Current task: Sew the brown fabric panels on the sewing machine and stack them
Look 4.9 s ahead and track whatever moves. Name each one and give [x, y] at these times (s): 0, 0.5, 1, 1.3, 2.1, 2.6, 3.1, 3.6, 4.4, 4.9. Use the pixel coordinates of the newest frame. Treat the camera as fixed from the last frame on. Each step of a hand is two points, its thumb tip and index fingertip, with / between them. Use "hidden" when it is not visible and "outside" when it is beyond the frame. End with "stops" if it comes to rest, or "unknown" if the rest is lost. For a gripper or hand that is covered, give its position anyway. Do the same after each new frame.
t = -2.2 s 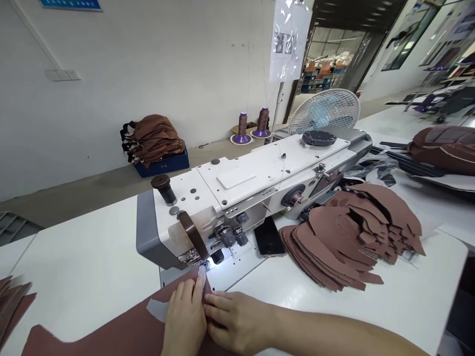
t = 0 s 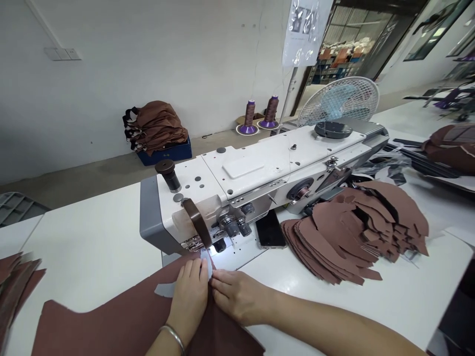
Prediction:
large brown fabric panel: [137, 324] [140, 310] [137, 304] [133, 299] [127, 291] [125, 282] [126, 273] [123, 274] [109, 273] [104, 271]
curved grey-backed fabric strip: [186, 279] [189, 270] [193, 265] [194, 264] [203, 263] [208, 263] [206, 268] [207, 266] [200, 259] hidden
left hand: [199, 273]/[206, 260] [190, 267]/[203, 254] [189, 269]/[199, 258] [192, 268]/[200, 258] [200, 266]/[206, 265] [202, 267]/[210, 259] [198, 265]/[208, 256] [198, 265]/[205, 258] [193, 264]/[197, 265] [195, 261]/[193, 254]
right hand: [217, 302]/[215, 295] [216, 294]/[216, 290] [215, 295]/[209, 282] [215, 291]/[208, 279] [212, 292]/[205, 276] [210, 298]/[206, 284] [208, 291]/[207, 284] [207, 309]/[200, 289] [200, 290]/[194, 274] [196, 287]/[191, 271]

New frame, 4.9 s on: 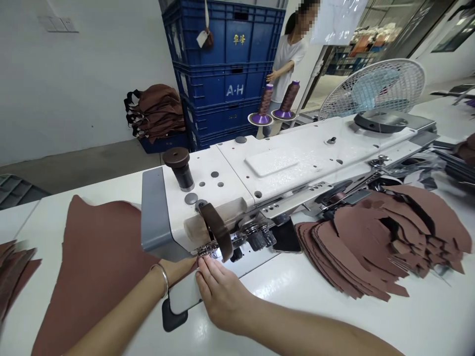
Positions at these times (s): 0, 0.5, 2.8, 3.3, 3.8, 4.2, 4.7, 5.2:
large brown fabric panel: [100, 269] [101, 269] hidden hidden outside outside outside outside
curved grey-backed fabric strip: hidden hidden [455, 211] outside outside [143, 300] [150, 302] [172, 300]
left hand: [199, 259]/[197, 251] [195, 259]/[194, 260] unknown
right hand: [202, 291]/[195, 273] [201, 292]/[195, 272] [437, 234]/[437, 221] outside outside outside outside/[193, 342] [209, 334]/[203, 316]

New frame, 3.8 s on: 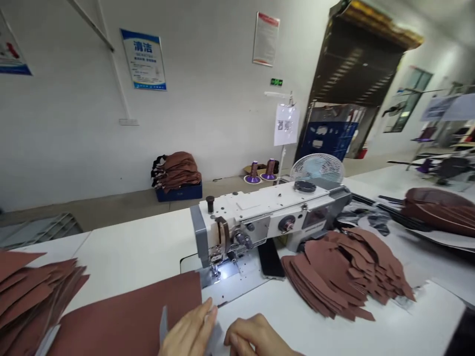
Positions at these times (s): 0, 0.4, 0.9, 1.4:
large brown fabric panel: [122, 324] [112, 350] [125, 340] [144, 333]
curved grey-backed fabric strip: [47, 341] [45, 355] [66, 345] hidden
curved grey-backed fabric strip: [164, 324] [166, 304] [171, 306] [187, 308]
left hand: [201, 338]/[216, 312] [185, 289]/[190, 281] [188, 296]/[199, 280] [206, 296]/[212, 285]
right hand: [229, 335]/[230, 352] outside/[194, 346] [209, 353]/[202, 335] [214, 333]/[210, 319]

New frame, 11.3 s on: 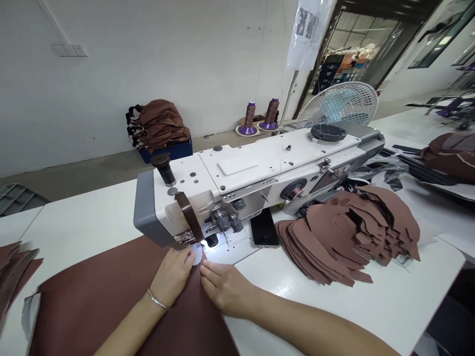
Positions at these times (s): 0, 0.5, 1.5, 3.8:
large brown fabric panel: [115, 299] [118, 288] [119, 276] [111, 259]
curved grey-backed fabric strip: [30, 316] [45, 287] [57, 262] [57, 232]
curved grey-backed fabric strip: [194, 257] [197, 254] [199, 256] [155, 244]
right hand: [205, 287]/[202, 279] [203, 286]/[199, 275] [203, 294]/[199, 281] [194, 285]/[188, 274]

